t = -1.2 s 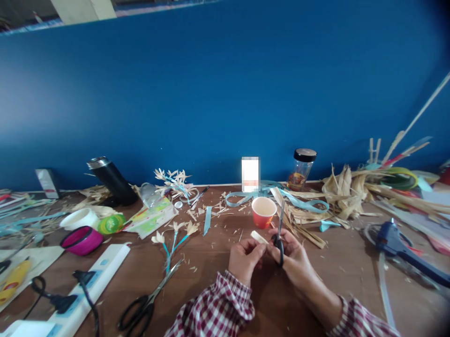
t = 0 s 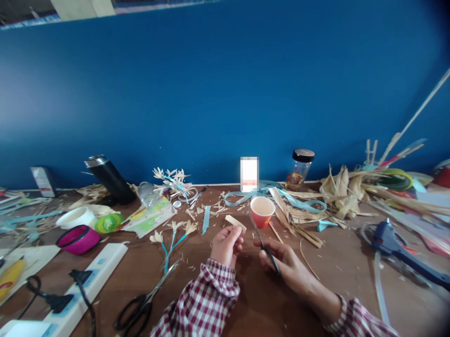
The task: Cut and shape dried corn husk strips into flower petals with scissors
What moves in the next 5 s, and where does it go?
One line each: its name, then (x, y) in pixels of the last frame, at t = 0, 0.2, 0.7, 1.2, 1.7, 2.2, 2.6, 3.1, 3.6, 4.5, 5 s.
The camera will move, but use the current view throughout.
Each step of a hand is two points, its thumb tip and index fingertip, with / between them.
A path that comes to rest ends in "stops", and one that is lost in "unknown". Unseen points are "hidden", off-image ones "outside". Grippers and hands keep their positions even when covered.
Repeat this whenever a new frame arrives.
small black-handled scissors: (264, 248) (261, 250) (259, 254) stops
right hand: (260, 254)/(254, 248) (258, 262)/(252, 255) (258, 266)/(248, 257) stops

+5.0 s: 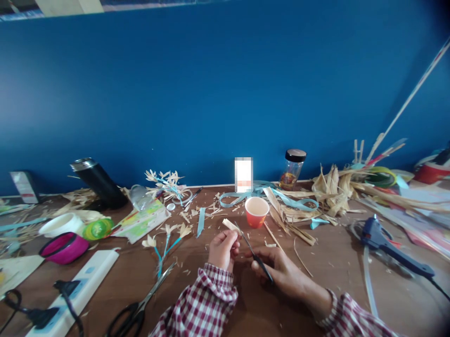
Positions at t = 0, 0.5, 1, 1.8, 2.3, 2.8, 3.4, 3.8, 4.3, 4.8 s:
right hand: (251, 266)/(244, 259) (251, 266)/(243, 259) (250, 268)/(242, 258) (249, 265)/(243, 261) (249, 264)/(248, 272) (249, 266)/(244, 263) (250, 264)/(247, 269) (249, 264)/(245, 266) (249, 265)/(241, 257) (247, 264)/(238, 257)

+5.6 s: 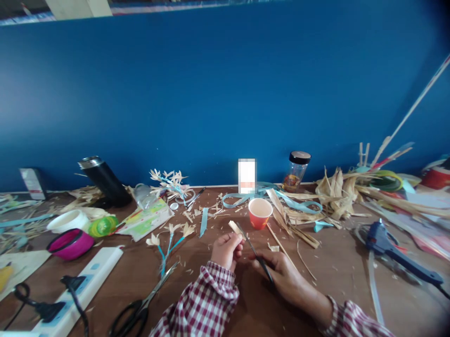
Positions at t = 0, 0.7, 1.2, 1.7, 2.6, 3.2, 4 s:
small black-handled scissors: (257, 256) (258, 256) (258, 256) (259, 251) (271, 240) (271, 245) (272, 246)
folded pale corn husk strip: (236, 229) (238, 229) (238, 229) (238, 230) (254, 240) (254, 243) (260, 252)
left hand: (245, 232)/(242, 241) (248, 233)/(243, 241) (248, 234)/(243, 241) (247, 232)/(244, 240) (262, 244)/(252, 253) (262, 247)/(258, 251) (269, 255)/(268, 262)
right hand: (254, 262)/(247, 265) (255, 266)/(246, 259) (253, 268)/(245, 260) (254, 260)/(249, 254) (262, 255)/(264, 240) (263, 254)/(261, 236) (274, 249)/(265, 253)

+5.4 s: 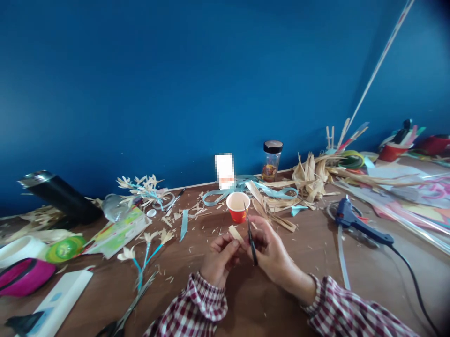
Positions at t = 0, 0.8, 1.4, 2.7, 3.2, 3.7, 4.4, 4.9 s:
small black-handled scissors: (250, 238) (250, 238) (235, 252) stops
folded pale corn husk strip: (238, 236) (236, 235) (214, 228) stops
left hand: (239, 240)/(239, 240) (239, 239)/(238, 243) (218, 227)/(217, 231) (219, 229)/(217, 235) stops
right hand: (245, 247)/(247, 222) (244, 244)/(246, 222) (230, 263)/(228, 257) (232, 262)/(226, 260) (231, 265)/(227, 259) (232, 261)/(228, 260) (229, 263)/(230, 266) (228, 265)/(233, 271)

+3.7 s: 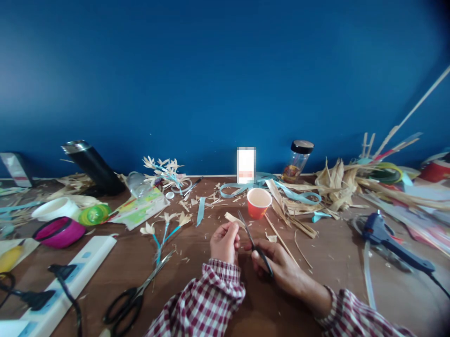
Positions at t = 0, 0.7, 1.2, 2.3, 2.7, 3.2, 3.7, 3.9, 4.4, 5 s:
small black-handled scissors: (253, 245) (253, 247) (254, 247) (254, 247) (254, 247) (254, 247) (255, 247) (257, 239) (272, 229) (274, 233)
folded pale corn husk strip: (234, 220) (234, 220) (233, 219) (236, 220) (236, 220) (236, 220) (236, 220) (236, 221) (247, 225) (257, 230)
left hand: (240, 220)/(236, 227) (239, 220)/(236, 227) (239, 220)/(235, 226) (241, 221)/(238, 228) (241, 221)/(238, 228) (241, 223)/(239, 228) (242, 222)/(240, 228) (242, 221)/(238, 227) (253, 227)/(247, 233) (263, 234)/(250, 241)
right hand: (253, 254)/(246, 253) (250, 256)/(248, 259) (249, 257)/(252, 264) (253, 256)/(246, 253) (254, 255)/(246, 252) (252, 257)/(245, 253) (250, 256)/(247, 257) (254, 246)/(250, 247) (260, 241)/(262, 228) (262, 243)/(267, 229)

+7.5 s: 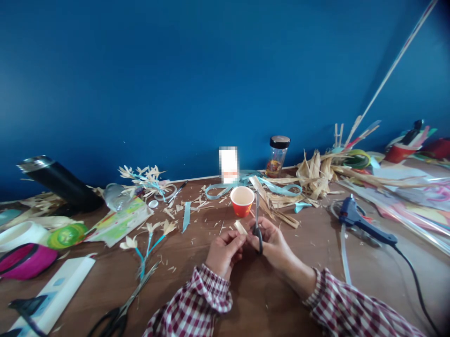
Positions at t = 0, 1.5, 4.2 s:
small black-handled scissors: (257, 227) (238, 249) (239, 246)
folded pale corn husk strip: (241, 229) (218, 220) (220, 222)
left hand: (246, 234)/(244, 238) (222, 218)/(222, 224) (222, 224)/(223, 225)
right hand: (246, 242)/(252, 227) (234, 262)/(228, 249) (235, 255)/(230, 247)

